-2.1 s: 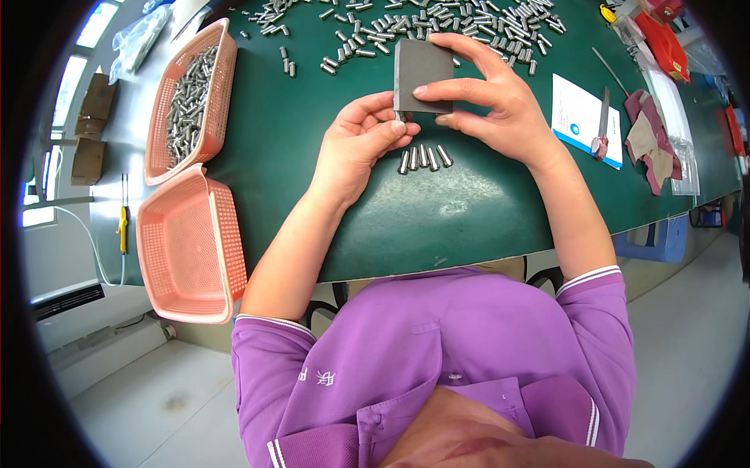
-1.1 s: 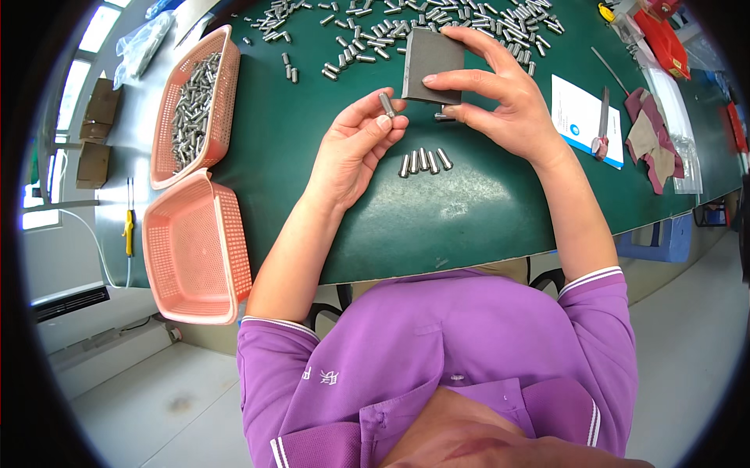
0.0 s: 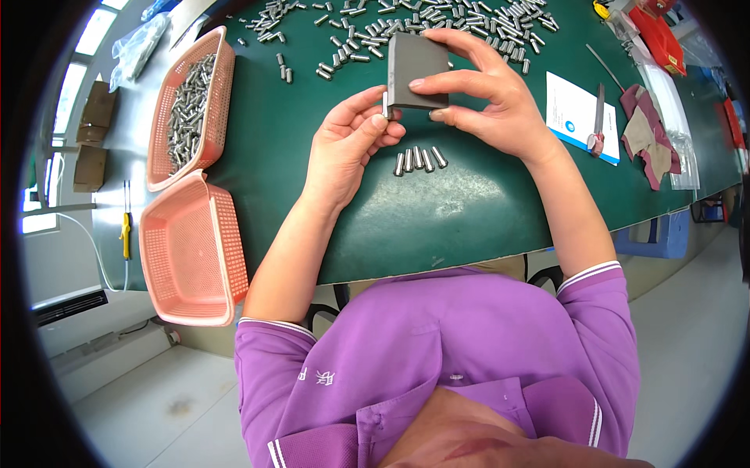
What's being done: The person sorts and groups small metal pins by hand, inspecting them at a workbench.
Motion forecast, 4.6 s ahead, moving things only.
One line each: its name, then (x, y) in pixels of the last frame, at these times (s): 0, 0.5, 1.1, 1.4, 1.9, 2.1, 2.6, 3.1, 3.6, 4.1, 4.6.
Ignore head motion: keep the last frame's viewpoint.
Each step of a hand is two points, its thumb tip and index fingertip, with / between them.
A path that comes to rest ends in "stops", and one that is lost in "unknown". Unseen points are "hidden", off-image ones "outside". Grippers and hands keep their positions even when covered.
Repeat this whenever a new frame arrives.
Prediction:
grey sanding block: (418, 73) (422, 70) (408, 81) (412, 81) (423, 68) (389, 92) (432, 71) (390, 90) (434, 72) (437, 69) (394, 93)
metal pin: (386, 105) (380, 104) (387, 115) (392, 122) (385, 108) (383, 107) (379, 105) (380, 106) (381, 106) (384, 109) hidden
left hand: (381, 115)/(385, 92) (377, 115)/(378, 86) (392, 124)/(394, 102) (388, 122)/(388, 99) (385, 117)/(385, 94) (397, 127)/(398, 105) (378, 118)/(383, 92) (393, 124)/(396, 100) (383, 119)/(385, 94) (384, 121)/(386, 95) (400, 129)/(401, 107)
right hand: (440, 115)/(418, 88) (442, 111)/(423, 85) (432, 123)/(405, 100) (442, 117)/(415, 96) (445, 115)/(423, 85) (424, 128)/(395, 106) (449, 111)/(426, 86) (422, 125)/(394, 106) (449, 111)/(426, 88) (452, 112)/(433, 86) (424, 128)/(397, 112)

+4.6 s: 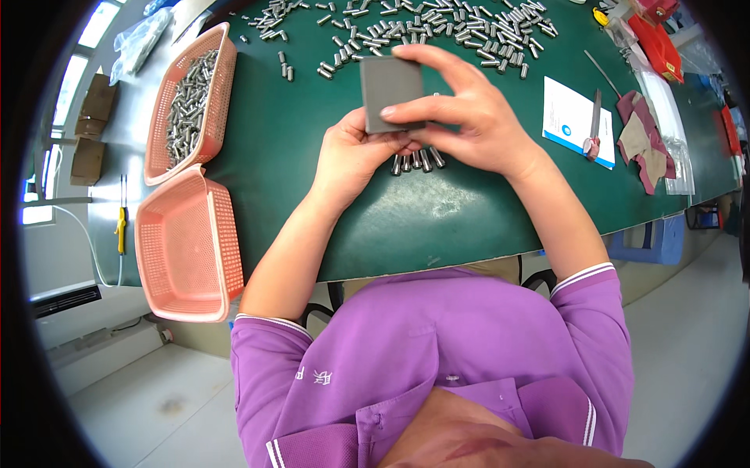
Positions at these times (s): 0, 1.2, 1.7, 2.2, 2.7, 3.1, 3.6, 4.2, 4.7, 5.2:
grey sanding block: (393, 94) (400, 85) (411, 81) (398, 84) (429, 69) (414, 72) (428, 61) (430, 68) (441, 71) (462, 73)
metal pin: hidden hidden (391, 122) (387, 115) (383, 108) (386, 111) (388, 109) (390, 110) (389, 112) (378, 109)
left hand: (398, 130)/(399, 108) (391, 123)/(395, 104) (385, 123)/(390, 100) (388, 123)/(392, 99) (379, 117)/(380, 93) (383, 122)/(388, 97) (382, 120)/(387, 92) (385, 123)/(389, 93) (386, 121)/(391, 97) unknown
right hand: (421, 129)/(396, 112) (426, 123)/(398, 102) (437, 118)/(413, 97) (427, 119)/(400, 101) (446, 112)/(427, 90) (433, 113)/(408, 95) (448, 107)/(428, 75) (453, 112)/(430, 81) (451, 102)/(442, 60) (619, 83)/(623, 65)

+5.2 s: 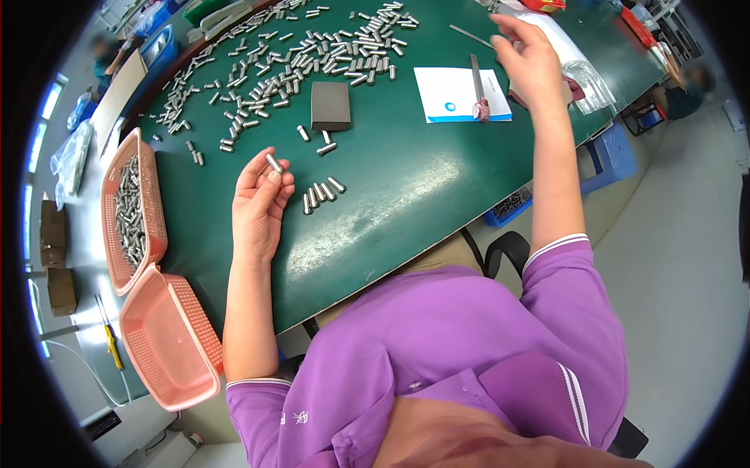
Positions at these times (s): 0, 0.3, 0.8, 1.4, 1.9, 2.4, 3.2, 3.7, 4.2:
thin file with red handle: (478, 39) (486, 42) outside (328, 151) (309, 169) (312, 166) (307, 166) (406, 57) (424, 70)
metal pin: (280, 161) (276, 162) (294, 162) (299, 164) (305, 167) (306, 165) (306, 166) (295, 159) (298, 161)
right hand: (490, 40)/(488, 22) (492, 46)/(492, 38) outside (330, 148)/(337, 146) (318, 161)/(326, 157) (320, 158)/(328, 155) (321, 155)/(330, 150) (400, 60)/(405, 47) (342, 133)/(316, 102)

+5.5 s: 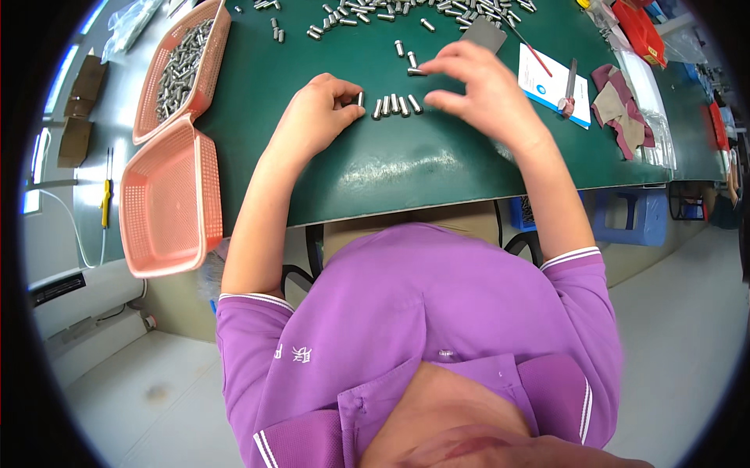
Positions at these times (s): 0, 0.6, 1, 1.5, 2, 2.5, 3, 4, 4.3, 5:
metal pin: (360, 101) hidden hidden hidden (369, 143) (369, 143) (369, 143) hidden hidden hidden
bunch of metal pins: (396, 105) (403, 137) (405, 137) (400, 140) (399, 142) (399, 142) (401, 141) (409, 141) (409, 146) (412, 147)
left hand: (356, 109)/(355, 87) (389, 148)/(391, 124) (394, 153)/(392, 127) (388, 157)/(390, 128) (373, 163)/(365, 106) (344, 154)/(339, 97) (365, 160)/(365, 101) (406, 153)/(402, 132) (410, 157)/(407, 137) (410, 160)/(402, 122)
right hand: (433, 98)/(428, 67) (411, 152)/(406, 125) (419, 151)/(412, 126) (419, 155)/(416, 131) (426, 161)/(424, 123) (406, 161)/(399, 121) (420, 159)/(412, 126) (432, 143)/(430, 125) (428, 149)/(430, 133) (427, 152)/(429, 123)

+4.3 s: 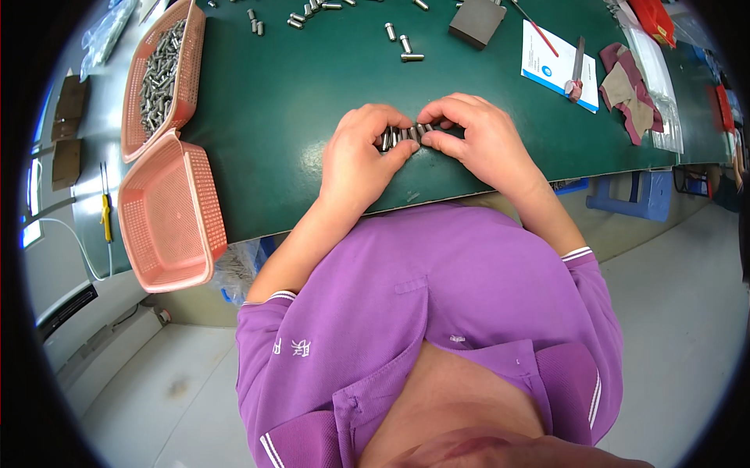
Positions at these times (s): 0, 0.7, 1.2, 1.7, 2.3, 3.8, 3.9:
bunch of metal pins: (407, 135) (410, 135) (411, 138) (413, 144) (412, 144) (462, 53) (461, 53)
left hand: (408, 145)/(404, 125) (408, 148)/(398, 109) (408, 150)/(401, 113) (408, 154)/(407, 121) (398, 161)/(396, 108) (399, 134)/(398, 112) (399, 133)/(398, 112)
right hand: (427, 137)/(428, 120) (426, 141)/(427, 109) (428, 145)/(424, 113) (431, 146)/(420, 124) (419, 156)/(412, 125) (472, 1)/(452, 43) (471, 1)/(451, 42)

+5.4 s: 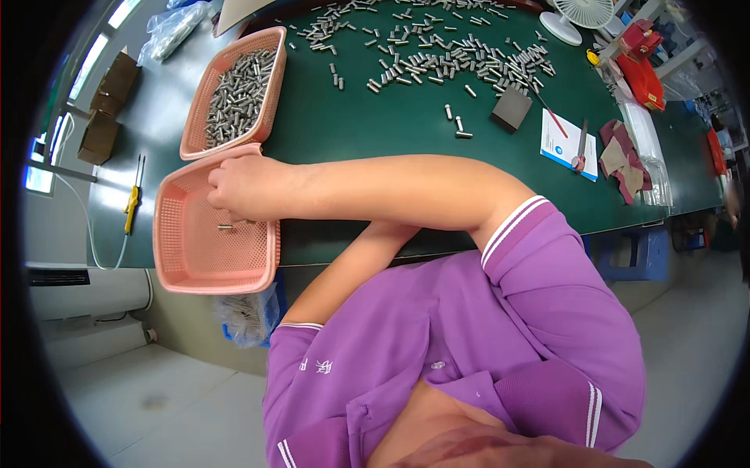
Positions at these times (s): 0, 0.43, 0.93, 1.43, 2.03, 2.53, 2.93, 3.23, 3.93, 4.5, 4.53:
metal pin: (464, 135) (464, 135) (464, 135) (464, 135) (445, 179) (448, 182) (446, 183) (448, 183) stops
metal pin: (459, 123) (459, 123) hidden hidden (502, 168) (466, 184) (471, 190) (463, 181) stops
metal pin: (448, 112) (448, 112) (447, 141) (456, 168) (490, 179) (458, 173) (450, 184) stops
left hand: (438, 198)/(437, 179) (440, 194)/(439, 181) (431, 187)/(430, 174) (437, 189)/(436, 176) (436, 195)/(427, 185) (440, 200)/(430, 189) (437, 201)/(430, 182) (434, 204)/(435, 160) (424, 202)/(431, 157) (436, 205)/(441, 159) (436, 205)/(442, 158)
right hand: (235, 226)/(230, 209) (463, 137)/(462, 101) (463, 149)/(452, 143) (479, 183)/(466, 153) (501, 172)/(501, 163) (469, 189)/(471, 183) (473, 192)/(471, 187) (463, 183)/(455, 171) (448, 199)/(446, 178) (467, 198)/(458, 171) (468, 197)/(459, 171)

